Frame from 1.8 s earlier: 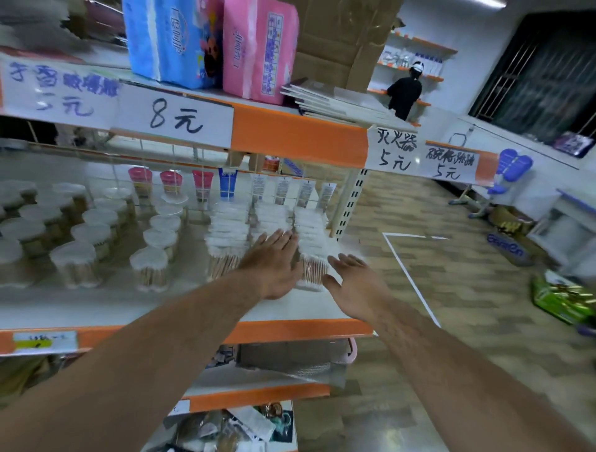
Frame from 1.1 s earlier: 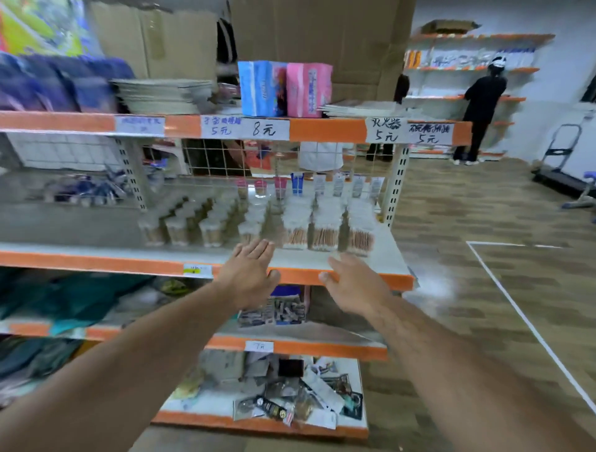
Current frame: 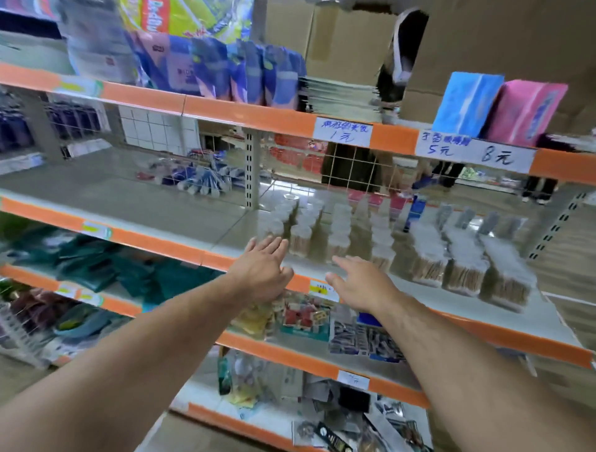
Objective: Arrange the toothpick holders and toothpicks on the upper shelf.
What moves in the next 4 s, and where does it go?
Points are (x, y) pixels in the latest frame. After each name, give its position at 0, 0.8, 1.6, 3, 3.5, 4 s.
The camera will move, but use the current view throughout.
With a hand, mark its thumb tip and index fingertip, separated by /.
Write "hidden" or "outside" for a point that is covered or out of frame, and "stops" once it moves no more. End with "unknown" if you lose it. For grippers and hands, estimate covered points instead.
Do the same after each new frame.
clear round toothpick holder: (271, 229) (271, 229) (267, 218) (257, 217) (262, 209) (264, 201)
left hand: (289, 264)/(286, 235) (245, 226)/(245, 226) (249, 220)/(255, 206) (276, 225)/(275, 218) (272, 224)/(281, 215) (270, 229)/(280, 217)
right hand: (328, 272)/(334, 255) (271, 230)/(274, 226) (265, 221)/(267, 202) (278, 211)/(280, 218) (301, 225)/(315, 219) (307, 229)/(326, 221)

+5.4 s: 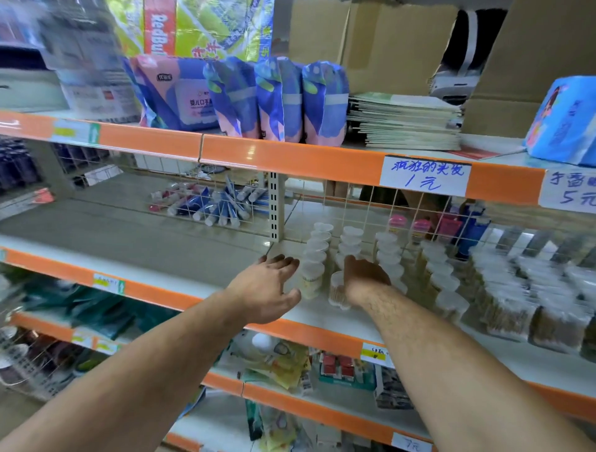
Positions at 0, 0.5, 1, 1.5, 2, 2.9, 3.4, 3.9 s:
clear round toothpick holder: (339, 289) (369, 291) (375, 306) (365, 302) (345, 290) (350, 283) stops
clear round toothpick holder: (398, 289) (398, 289) (398, 289) (398, 289) (398, 289) (398, 289) (398, 289) (387, 295)
left hand: (301, 283)/(299, 250) (340, 290)/(337, 254) (388, 300)/(367, 282) (364, 289)/(362, 279) (349, 287)/(345, 268) (349, 285)/(344, 276) (350, 291)/(342, 273) (320, 293)/(317, 289)
right hand: (348, 277)/(349, 268) (362, 283)/(367, 276) (366, 265)/(385, 292) (362, 272)/(371, 279) (399, 295)/(403, 309) (400, 293)/(408, 304) (406, 296)/(403, 299) (398, 296)/(398, 276)

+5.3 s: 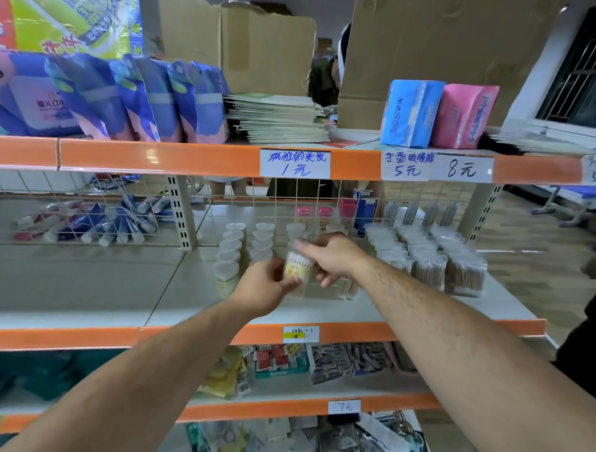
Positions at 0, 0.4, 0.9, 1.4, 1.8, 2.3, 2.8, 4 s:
clear round toothpick holder: (298, 270) (300, 276) (302, 282) (301, 279) (301, 277) hidden hidden (305, 271)
clear round toothpick holder: (346, 288) (346, 288) (346, 288) (346, 288) (346, 288) (346, 288) (373, 280) (405, 273)
left hand: (298, 278)/(293, 271) (289, 270)/(281, 240) (259, 269)/(252, 236) (262, 272)/(253, 241) (271, 274)/(263, 244) (330, 289)/(322, 258) (336, 278)/(318, 248) (396, 286)/(374, 267)
right hand: (293, 244)/(307, 260) (299, 263)/(304, 248) (303, 277)/(311, 266) (300, 271)/(310, 257) (299, 267)/(310, 258) (355, 296)/(365, 274) (362, 283)/(364, 269) (383, 257)/(389, 257)

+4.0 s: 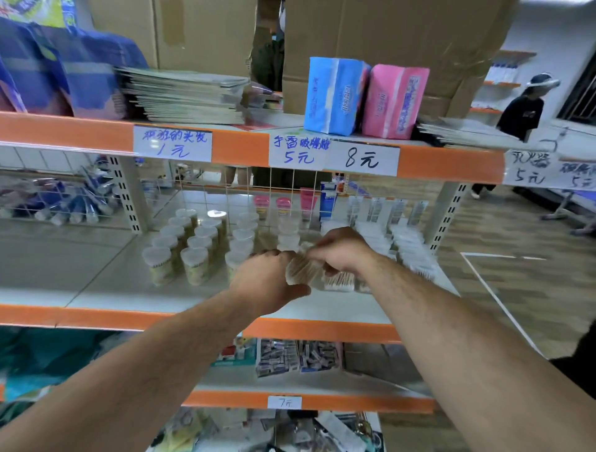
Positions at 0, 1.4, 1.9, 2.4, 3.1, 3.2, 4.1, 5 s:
clear round toothpick holder: (304, 270) (284, 273) (285, 269) (284, 269) (290, 266) stops
left hand: (311, 284)/(296, 262) (254, 256)/(244, 220) (262, 255)/(254, 219) (267, 258)/(259, 222) (284, 262)/(280, 227) (293, 264)/(289, 231) (371, 288)/(359, 254) (339, 267)/(330, 235)
right hand: (303, 252)/(311, 253) (287, 272)/(296, 256) (285, 268)/(297, 250) (286, 270)/(297, 250) (299, 265)/(305, 264) (309, 269)/(314, 271) (399, 286)/(393, 270) (368, 281)/(351, 262)

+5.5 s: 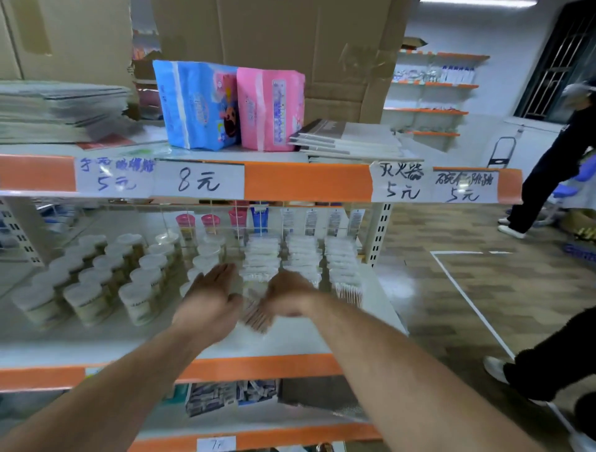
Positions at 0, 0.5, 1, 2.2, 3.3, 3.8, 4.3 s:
clear packet of wooden sticks: (256, 312) (272, 298) (268, 304) (260, 301) stops
clear packet of wooden sticks: (303, 297) (303, 297) (303, 297) hidden (287, 326) (293, 325) (310, 291)
left hand: (235, 290)/(232, 261) (287, 315)/(268, 299) (260, 297)/(260, 288) (228, 289)/(223, 255) (240, 302)/(235, 263) (248, 307)/(243, 267) (278, 291)/(271, 255)
right hand: (270, 304)/(277, 308) (270, 279)/(288, 291) (285, 291)/(282, 280) (286, 282)/(277, 270) (291, 312)/(307, 299) (306, 331)/(306, 326) (308, 303)/(310, 298)

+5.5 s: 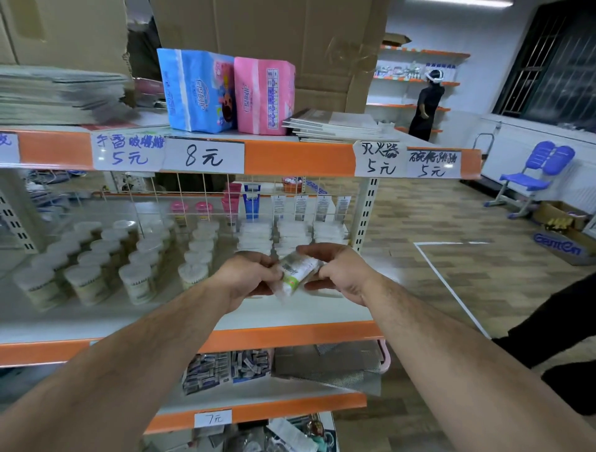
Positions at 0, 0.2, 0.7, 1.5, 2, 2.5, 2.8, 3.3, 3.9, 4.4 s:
clear packet of wooden sticks: (337, 275) (337, 275) (337, 275) (337, 275) (337, 275) (337, 275) (337, 275) (337, 283) (352, 275) (358, 269)
left hand: (279, 279)/(279, 270) (277, 277)/(271, 263) (274, 264)/(279, 252) (256, 263)/(245, 230) (250, 275)/(241, 244) (302, 277)/(294, 247) (318, 277)/(311, 249) (314, 288)/(301, 257) (340, 273)/(333, 259) (373, 274)/(352, 272)
right hand: (316, 280)/(296, 256) (308, 269)/(298, 263) (297, 276)/(301, 255) (316, 271)/(304, 270) (305, 259)/(299, 253) (366, 278)/(358, 273) (365, 279)/(361, 266) (356, 285)/(348, 268) (361, 275)/(360, 261) (358, 262)/(361, 257)

